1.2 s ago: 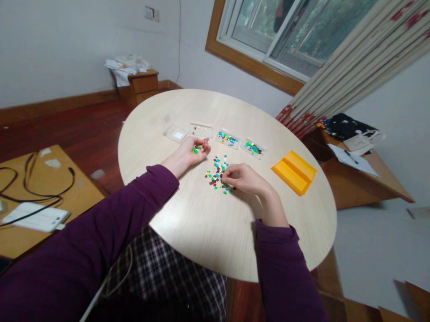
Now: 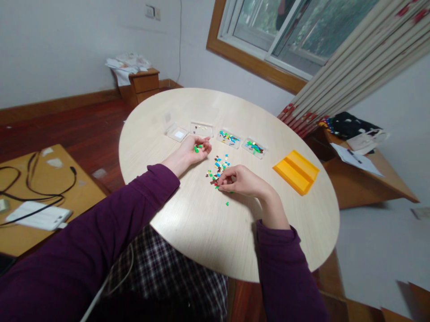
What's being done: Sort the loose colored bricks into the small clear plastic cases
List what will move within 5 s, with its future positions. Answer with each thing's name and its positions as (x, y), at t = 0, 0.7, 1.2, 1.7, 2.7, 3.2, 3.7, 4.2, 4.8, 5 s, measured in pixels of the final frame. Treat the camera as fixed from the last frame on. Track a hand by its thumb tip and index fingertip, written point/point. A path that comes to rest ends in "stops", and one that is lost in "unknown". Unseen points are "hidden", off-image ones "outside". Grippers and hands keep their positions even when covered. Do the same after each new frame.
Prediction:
handful of small colored bricks: (198, 148) (207, 155) (204, 153) (201, 150) (206, 154) (200, 149) stops
left hand: (205, 144)/(208, 135) (213, 150)/(220, 145) unknown
right hand: (219, 188)/(220, 189) (226, 156)/(225, 158) (225, 184)/(223, 182) (230, 204)/(228, 205) (227, 158)/(223, 158) (223, 180)/(216, 182) (215, 179)/(211, 180) (217, 180)/(213, 182) stops

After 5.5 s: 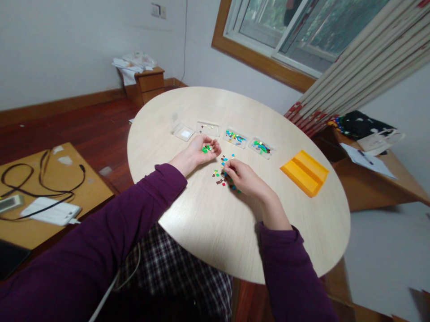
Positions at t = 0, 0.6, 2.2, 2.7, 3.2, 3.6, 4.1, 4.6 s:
handful of small colored bricks: (207, 148) (217, 158) hidden (212, 153) (217, 157) (208, 149) stops
left hand: (213, 143)/(213, 137) (224, 150)/(231, 148) unknown
right hand: (225, 168)/(226, 174) (238, 154)/(232, 152) (225, 180)/(218, 182) (233, 165)/(230, 164) (238, 155)/(233, 154) (231, 174)/(228, 174) (227, 178)/(224, 177) (230, 176)/(228, 181)

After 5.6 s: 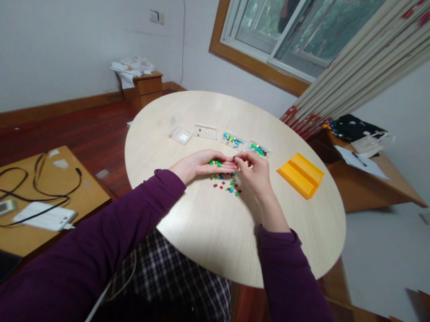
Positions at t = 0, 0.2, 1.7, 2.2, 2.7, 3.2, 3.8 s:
handful of small colored bricks: (215, 163) (216, 162) hidden (207, 153) (202, 154) (209, 157) (205, 155)
right hand: (237, 159)/(233, 161) (236, 159)/(233, 161) (234, 158)/(232, 161) (231, 162)/(228, 165) (226, 175)/(218, 176) (239, 157)/(235, 157) (238, 159)/(232, 158)

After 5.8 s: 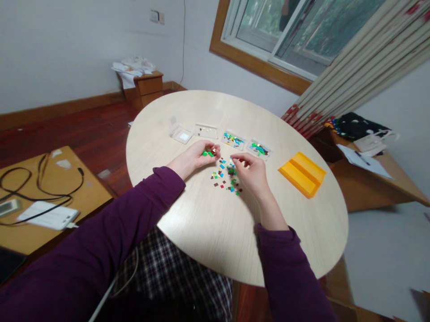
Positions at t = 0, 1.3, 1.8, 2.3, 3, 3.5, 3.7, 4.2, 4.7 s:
handful of small colored bricks: (208, 154) (203, 153) (213, 160) (213, 158) (204, 154) (205, 154) (208, 155) (215, 161) (207, 152)
left hand: (215, 148)/(211, 141) (212, 145)/(204, 143) (222, 151)/(230, 153) (221, 154)/(227, 151) (214, 148)/(204, 147) (215, 149)/(209, 145) (215, 150)/(214, 144) (223, 158)/(228, 153) (213, 147)/(213, 139)
right hand: (233, 159)/(227, 159) (225, 170)/(220, 172) (239, 155)/(234, 156) (238, 155)/(233, 156) (234, 176)/(227, 175) (235, 166)/(230, 168) (238, 160)/(234, 163) (233, 158)/(226, 156) (237, 160)/(229, 155)

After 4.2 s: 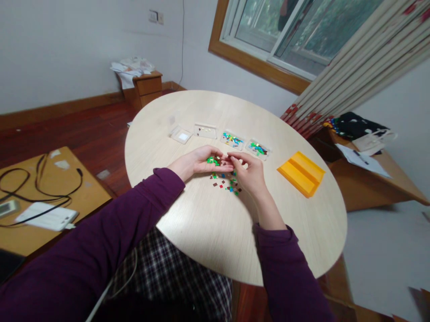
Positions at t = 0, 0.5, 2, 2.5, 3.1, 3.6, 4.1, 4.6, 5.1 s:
handful of small colored bricks: (214, 161) (206, 152) (207, 154) (210, 157) (209, 154) (201, 154) (206, 152) (212, 158) (205, 154)
left hand: (222, 158)/(227, 153) (212, 147)/(212, 139) (213, 147)/(219, 146) (218, 152)/(226, 150) (216, 150)/(218, 144) (213, 144)/(202, 145) (211, 146)/(211, 141) (218, 153)/(225, 150) (214, 148)/(207, 145)
right hand: (232, 158)/(225, 156) (236, 160)/(228, 155) (231, 155)/(228, 153) (230, 156)/(228, 154) (238, 156)/(234, 154) (235, 166)/(228, 164) (232, 166)/(230, 168) (233, 155)/(231, 156) (237, 161)/(234, 162)

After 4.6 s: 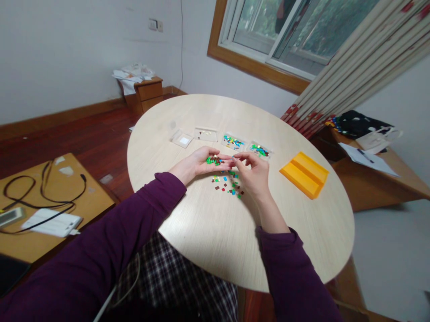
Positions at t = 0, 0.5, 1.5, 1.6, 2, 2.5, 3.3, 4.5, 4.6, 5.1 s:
handful of small colored bricks: (214, 161) (206, 157) (202, 157) hidden hidden hidden (206, 155) hidden hidden hidden
left hand: (219, 156)/(226, 153) (215, 151)/(208, 149) (212, 148)/(202, 148) (211, 147)/(201, 148) (211, 146)/(202, 147) (210, 146)/(202, 148) (211, 150)/(210, 143) (209, 99)/(208, 107) (213, 100)/(210, 109) (216, 117)/(215, 126)
right hand: (234, 158)/(232, 159) (238, 164)/(236, 165) (237, 173)/(235, 174) (237, 176)/(238, 177) (233, 187)/(235, 187) (234, 181)/(239, 186) (235, 176)/(232, 176) (239, 164)/(232, 164) stops

